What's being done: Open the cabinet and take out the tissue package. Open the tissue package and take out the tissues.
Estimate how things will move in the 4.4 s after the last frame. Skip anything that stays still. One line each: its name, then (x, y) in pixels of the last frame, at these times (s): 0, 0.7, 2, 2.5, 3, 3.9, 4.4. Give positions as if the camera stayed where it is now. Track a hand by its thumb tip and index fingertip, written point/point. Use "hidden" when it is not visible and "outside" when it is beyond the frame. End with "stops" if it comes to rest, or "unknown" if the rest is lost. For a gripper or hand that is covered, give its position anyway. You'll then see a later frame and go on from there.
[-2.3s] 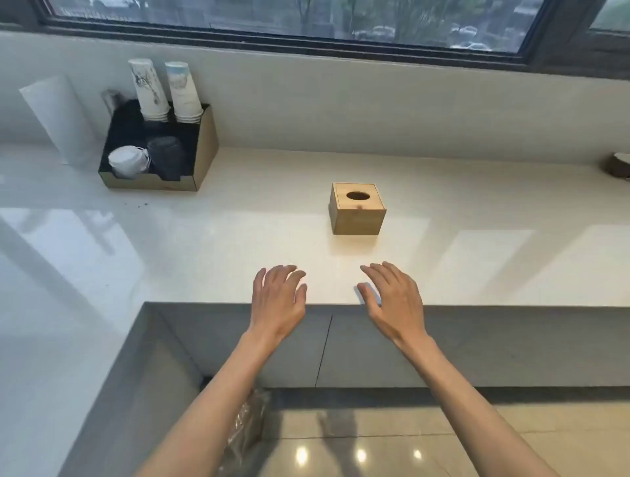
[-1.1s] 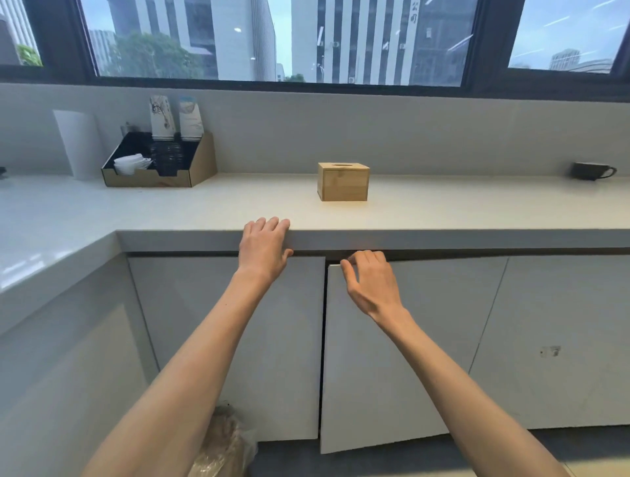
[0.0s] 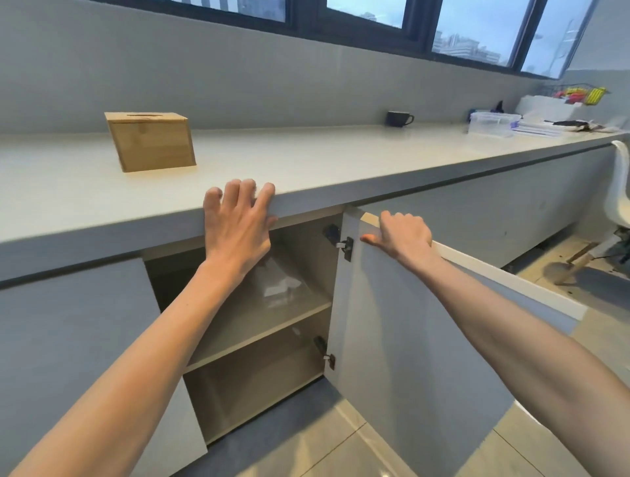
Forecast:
grey cabinet door: (433, 349) (433, 342) (430, 339) (433, 338) (403, 352) (272, 332) (232, 339)
clear plastic bag: (279, 285) (279, 285) (289, 290) (294, 304) (303, 330) outside outside
stack of white tissues: hidden hidden (287, 273) (292, 284) (303, 307) outside outside
left hand: (269, 218)/(266, 184) (276, 253)/(255, 274) (293, 272)/(294, 275) unknown
right hand: (363, 234)/(390, 226) (352, 224)/(381, 226) (352, 227)/(383, 230) (351, 224)/(380, 226) (398, 250)/(410, 247) (222, 220)/(191, 278) (175, 191)/(149, 236)

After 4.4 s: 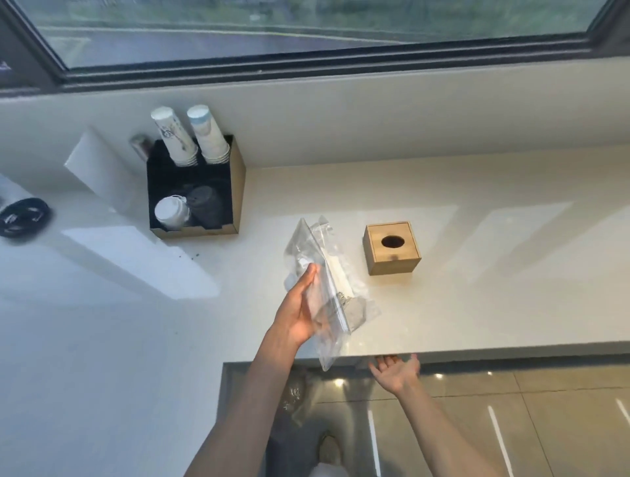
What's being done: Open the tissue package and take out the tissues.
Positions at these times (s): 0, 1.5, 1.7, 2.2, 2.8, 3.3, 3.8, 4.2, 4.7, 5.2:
clear plastic bag: (330, 287) outside outside outside (521, 197) (521, 209) (546, 188) (530, 185) (535, 166) outside
stack of white tissues: (337, 280) (624, 40) outside (585, 16) (541, 158) (521, 225) (564, 201) (550, 196) (542, 170) outside
left hand: (320, 268)/(330, 272) outside outside outside (601, 193)/(575, 181) (526, 166)/(528, 126) (518, 153)/(519, 153) (505, 161)/(502, 161) (546, 142)/(541, 143) outside
right hand: (407, 351)/(385, 354) outside outside outside (540, 149)/(514, 133) (577, 188)/(563, 177) (615, 160)/(613, 160) (577, 143)/(571, 133) (565, 119)/(563, 125) outside

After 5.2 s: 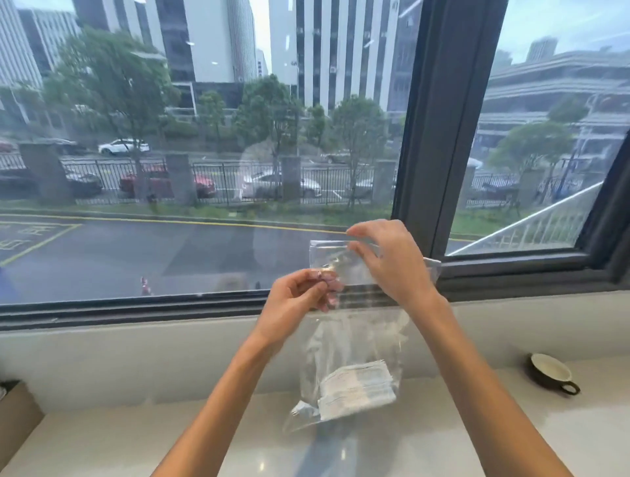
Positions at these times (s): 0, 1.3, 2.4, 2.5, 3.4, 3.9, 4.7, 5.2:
clear plastic bag: (352, 334) (324, 291) (318, 293) (307, 295) (302, 294) (303, 296) outside outside
stack of white tissues: (356, 389) (308, 357) (303, 361) (277, 365) (288, 354) (262, 359) outside outside
left hand: (324, 286)/(333, 280) (297, 230)/(314, 221) (266, 233)/(281, 222) (258, 231)/(273, 222) (233, 231)/(248, 223) (245, 245)/(259, 238) outside outside
right hand: (353, 245)/(352, 236) (362, 212)/(390, 174) (402, 261)/(417, 219) (443, 247)/(437, 226) (405, 221)/(410, 202) (323, 261)/(320, 238) outside (323, 466)/outside

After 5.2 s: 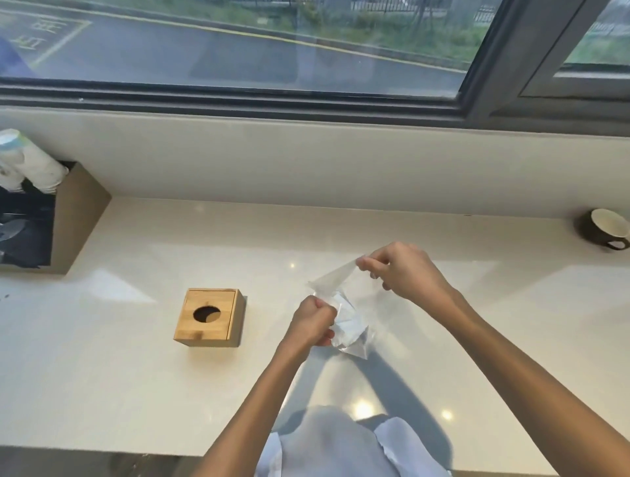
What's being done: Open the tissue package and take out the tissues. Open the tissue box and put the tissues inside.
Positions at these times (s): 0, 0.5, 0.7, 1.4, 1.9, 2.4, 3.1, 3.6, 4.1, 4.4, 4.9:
clear plastic bag: (352, 307) (362, 296) (359, 280) (365, 197) (340, 133) (194, 147) (59, 165) (120, 306) (89, 349) stops
stack of white tissues: (345, 323) (343, 322) (343, 325) (335, 229) (231, 98) (45, 110) (157, 122) (288, 322) (297, 362) stops
left hand: (334, 311)/(333, 312) (311, 298)/(315, 297) (318, 286)/(321, 286) (308, 224)/(332, 223) (206, 59)/(244, 72) outside/(14, 62) outside (49, 348)/(69, 360) unknown
right hand: (359, 258)/(371, 274) (392, 233)/(390, 226) (329, 304)/(342, 279) (436, 77)/(396, 96) (404, 129)/(377, 120) outside/(44, 73) (127, 111)/(131, 102) (271, 324)/(279, 323) (308, 381)/(303, 388) (332, 374)/(334, 373) (196, 348)/(209, 321)

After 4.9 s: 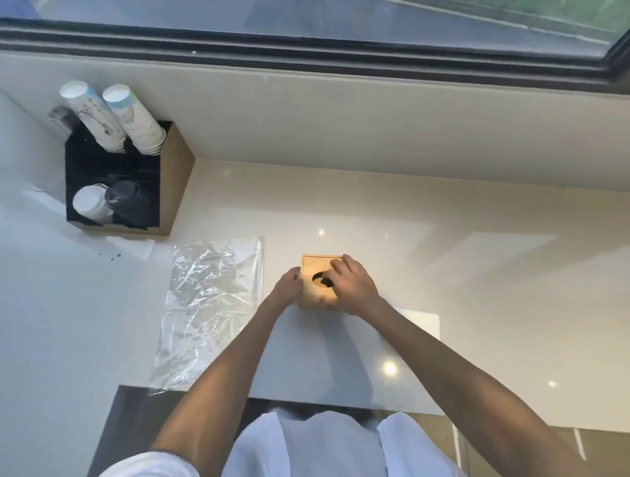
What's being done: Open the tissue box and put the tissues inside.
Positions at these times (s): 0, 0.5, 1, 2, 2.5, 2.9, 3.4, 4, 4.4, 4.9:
stack of white tissues: (421, 323) (421, 323) (421, 323) (421, 317) (423, 322) (425, 324) (414, 307) (406, 308) (406, 302) (406, 302)
stack of white tissues: hidden hidden hidden hidden hidden hidden hidden hidden (408, 324) (388, 359)
left hand: (301, 280)/(308, 274) (305, 278)/(309, 264) (291, 283)/(291, 264) (405, 340)/(399, 305) (410, 334)/(419, 290) (423, 342)/(408, 303) (409, 297)/(389, 279) (315, 282)/(302, 271) (305, 296)/(303, 278) (305, 287)/(305, 277)
right hand: (325, 310)/(330, 285) (323, 295)/(326, 288) (332, 224)/(331, 217) (431, 342)/(440, 306) (435, 339)/(434, 315) (425, 339)/(445, 304) (429, 305)/(431, 287) (417, 313)/(417, 299) (429, 340)/(424, 322) (394, 375)/(391, 354)

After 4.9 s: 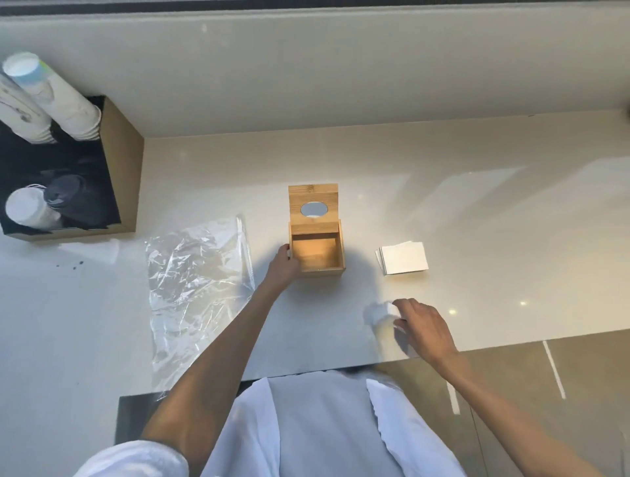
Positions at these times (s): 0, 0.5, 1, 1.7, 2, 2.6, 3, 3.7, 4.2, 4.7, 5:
stack of white tissues: (403, 259) (403, 259) (403, 259) (403, 259) (403, 259) (400, 257) (411, 263) (425, 269) (425, 274) (426, 275) (426, 281)
stack of white tissues: (394, 313) (306, 246) (317, 263) (311, 268) (310, 268) (321, 266) stops
left hand: (298, 258)/(296, 248) (294, 270)/(300, 254) (291, 272)/(299, 265) (296, 276)/(297, 267) (295, 276)/(289, 263) (396, 262)/(377, 256) (401, 273)/(387, 256) (415, 286)/(407, 261) (415, 287)/(413, 269) (410, 287)/(414, 270) (411, 289)/(414, 275)
right hand: (402, 327)/(397, 307) (325, 243)/(301, 229) (310, 255)/(303, 243) (303, 275)/(309, 257) (307, 273)/(308, 256) (412, 263)/(414, 252) (428, 276)/(425, 255) (430, 288)/(433, 253) (437, 289)/(437, 252) (433, 290)/(429, 262) (438, 288)/(429, 274)

